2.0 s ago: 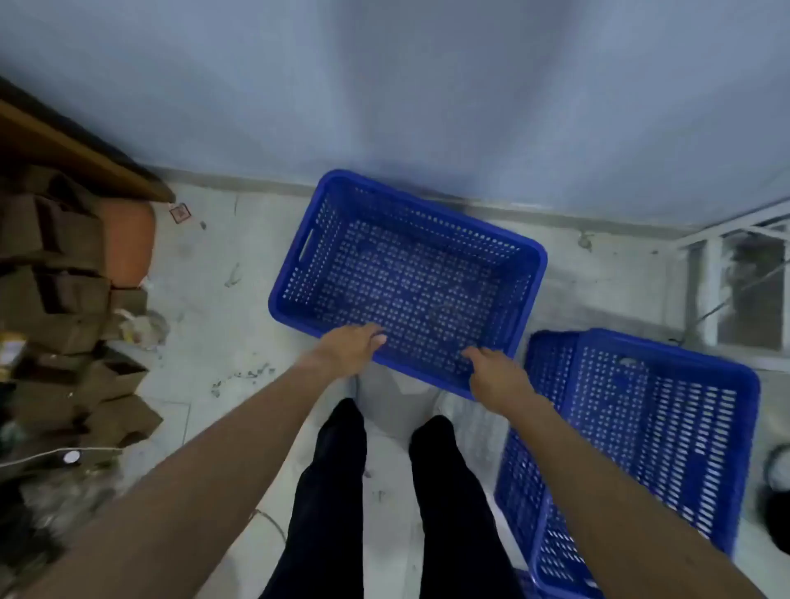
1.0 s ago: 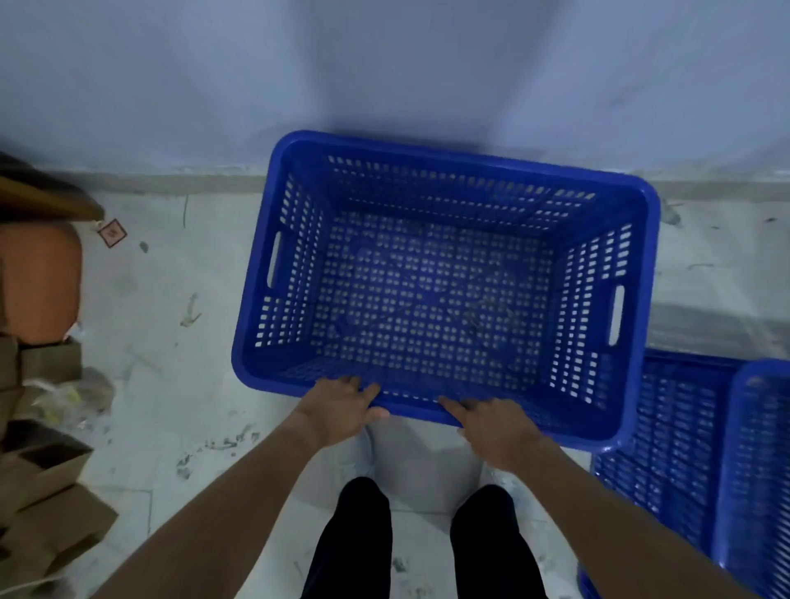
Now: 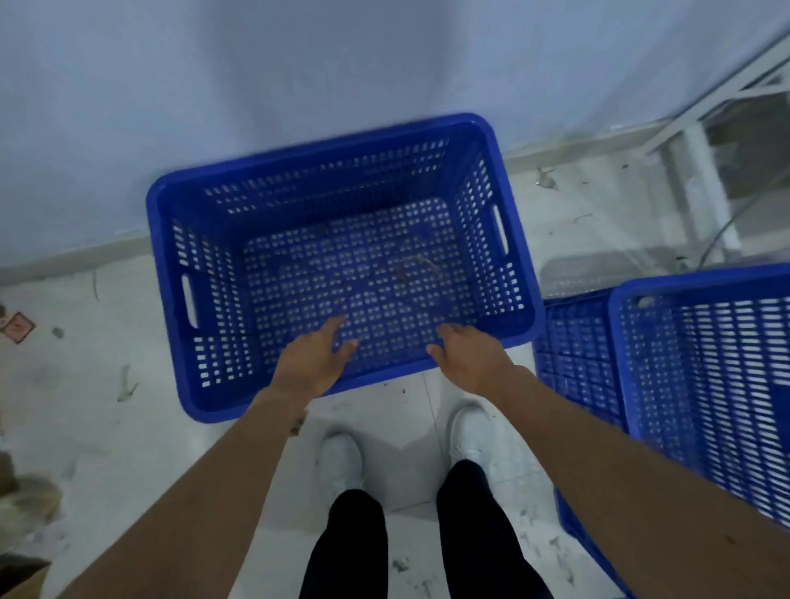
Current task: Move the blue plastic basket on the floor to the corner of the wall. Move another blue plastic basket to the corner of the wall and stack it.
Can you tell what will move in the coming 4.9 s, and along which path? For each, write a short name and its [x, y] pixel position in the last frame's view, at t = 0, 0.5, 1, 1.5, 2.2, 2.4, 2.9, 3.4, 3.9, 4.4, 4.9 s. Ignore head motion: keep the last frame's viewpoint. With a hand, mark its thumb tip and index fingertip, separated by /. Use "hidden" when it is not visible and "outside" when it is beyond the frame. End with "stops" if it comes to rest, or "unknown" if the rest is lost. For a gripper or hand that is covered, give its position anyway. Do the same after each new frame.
blue perforated plastic basket: [691, 395] [691, 395] [691, 395] [661, 423] [674, 431] [708, 440] outside outside [769, 483] [295, 346] [319, 273]
left hand: [354, 339]/[342, 315] [530, 418]/[525, 404] [713, 489]/[652, 460] [639, 426]/[612, 411] [632, 447]/[608, 429] [659, 470]/[629, 446] outside unknown
right hand: [434, 344]/[442, 339] [659, 400]/[667, 386] outside outside outside outside unknown

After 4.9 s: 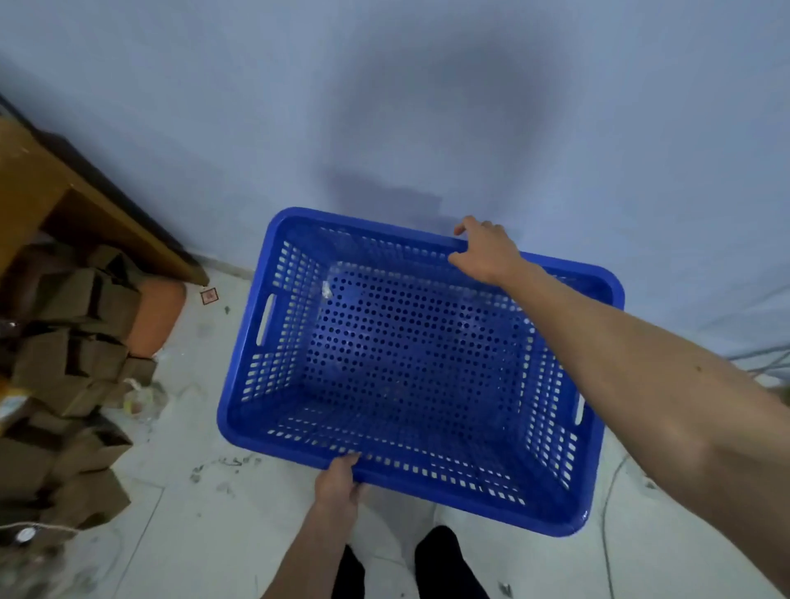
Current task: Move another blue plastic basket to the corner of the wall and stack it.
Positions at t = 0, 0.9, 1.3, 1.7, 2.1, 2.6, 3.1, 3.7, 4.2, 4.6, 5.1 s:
blue perforated plastic basket: [417, 364] [423, 343] [422, 337] [424, 340] [424, 338] [424, 341] [427, 347] [427, 353] stops
left hand: [363, 460]/[362, 452] [375, 414]/[370, 414] [365, 395]/[346, 418] [336, 428]/[347, 399] [332, 427]/[344, 398] [325, 409]/[343, 394] [330, 415]/[340, 401] [318, 408]/[331, 394] [309, 409]/[319, 398] [317, 409]/[325, 395] [340, 410]/[343, 394]
right hand: [452, 257]/[459, 235] [443, 271]/[467, 254] [442, 370]/[459, 351] [457, 457]/[462, 439] [485, 459]/[475, 436] [471, 452]/[475, 440] [546, 482]/[542, 461] [566, 483]/[546, 454] [516, 472]/[503, 446] [488, 464]/[493, 437] [487, 466]/[495, 440]

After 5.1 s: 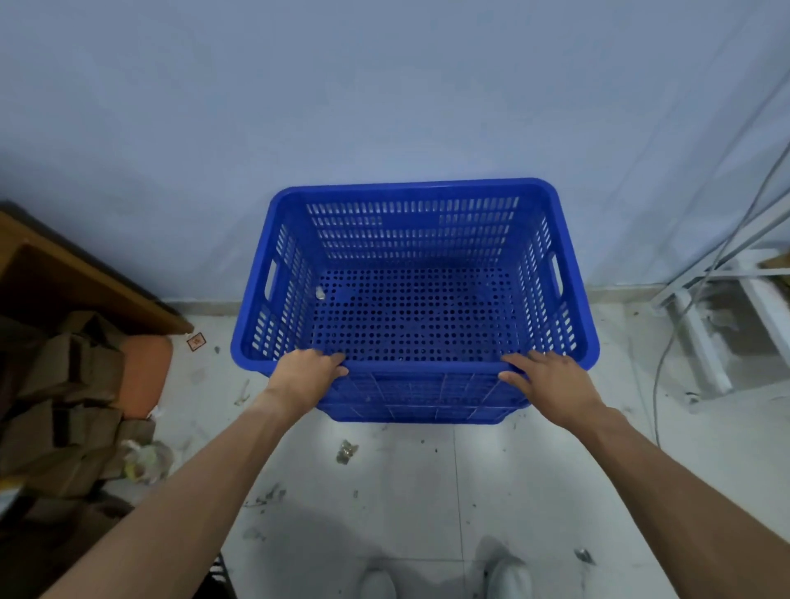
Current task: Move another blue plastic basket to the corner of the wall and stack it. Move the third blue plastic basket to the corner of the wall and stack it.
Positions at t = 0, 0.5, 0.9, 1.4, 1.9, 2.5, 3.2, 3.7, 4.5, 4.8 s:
left hand: [338, 366]/[338, 354] [322, 361]/[249, 319] [324, 361]/[255, 307] [326, 374]/[283, 333] [370, 379]/[359, 337] outside unknown
right hand: [503, 367]/[507, 352] [500, 360]/[533, 324] [523, 339]/[545, 323] [520, 377]/[547, 346] [520, 409]/[550, 374] outside unknown

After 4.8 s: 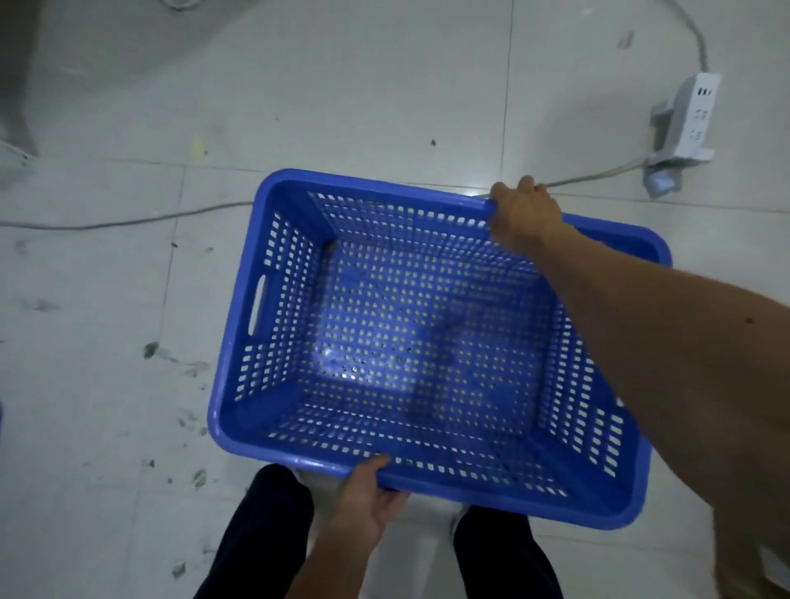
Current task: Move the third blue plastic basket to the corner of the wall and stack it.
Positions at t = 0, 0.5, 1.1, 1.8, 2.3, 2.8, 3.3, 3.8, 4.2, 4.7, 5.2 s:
left hand: [396, 459]/[396, 459] [328, 514]/[329, 501] unknown
right hand: [499, 217]/[503, 196] [519, 93]/[530, 76] unknown

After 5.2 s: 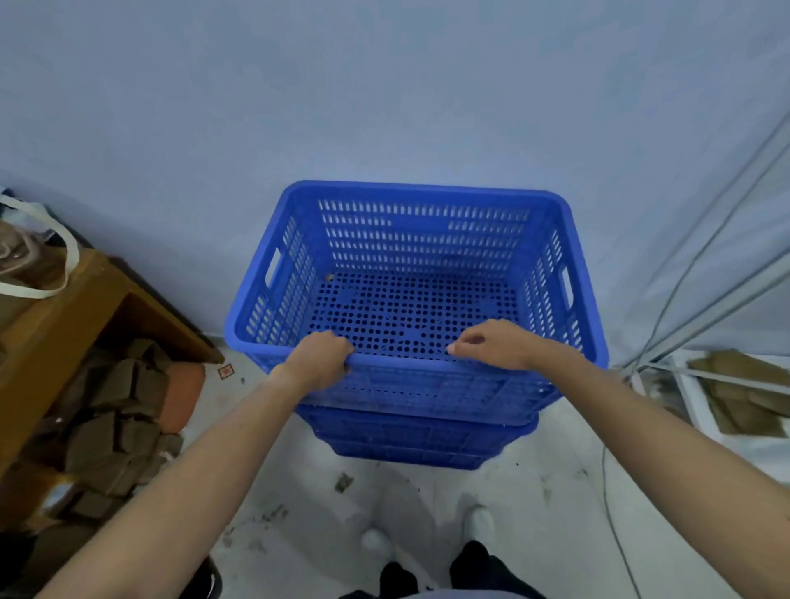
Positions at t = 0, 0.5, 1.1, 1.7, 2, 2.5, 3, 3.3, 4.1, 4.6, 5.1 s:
lighter blue perforated plastic basket: [417, 296] [417, 302] [427, 317] [414, 315] [412, 325] [413, 319] [415, 316] [414, 311] [414, 312] [413, 310] [410, 317]
left hand: [346, 361]/[340, 363] [310, 359]/[302, 355] [300, 388]/[312, 341] [279, 363]/[289, 345] [280, 375]/[290, 358] [286, 385]/[288, 359] [314, 361]/[231, 320] [309, 353]/[234, 310] [250, 297]/[241, 303] [252, 295]/[241, 302] [271, 312]/[247, 295]
right hand: [447, 348]/[453, 356] [496, 382]/[516, 383] [503, 379]/[519, 373] [510, 378]/[520, 372] [509, 389]/[521, 379] [515, 386]/[529, 374] [529, 343]/[564, 322] [529, 339]/[559, 315] [572, 305]/[575, 272] [570, 306]/[582, 269] [572, 343]/[585, 309]

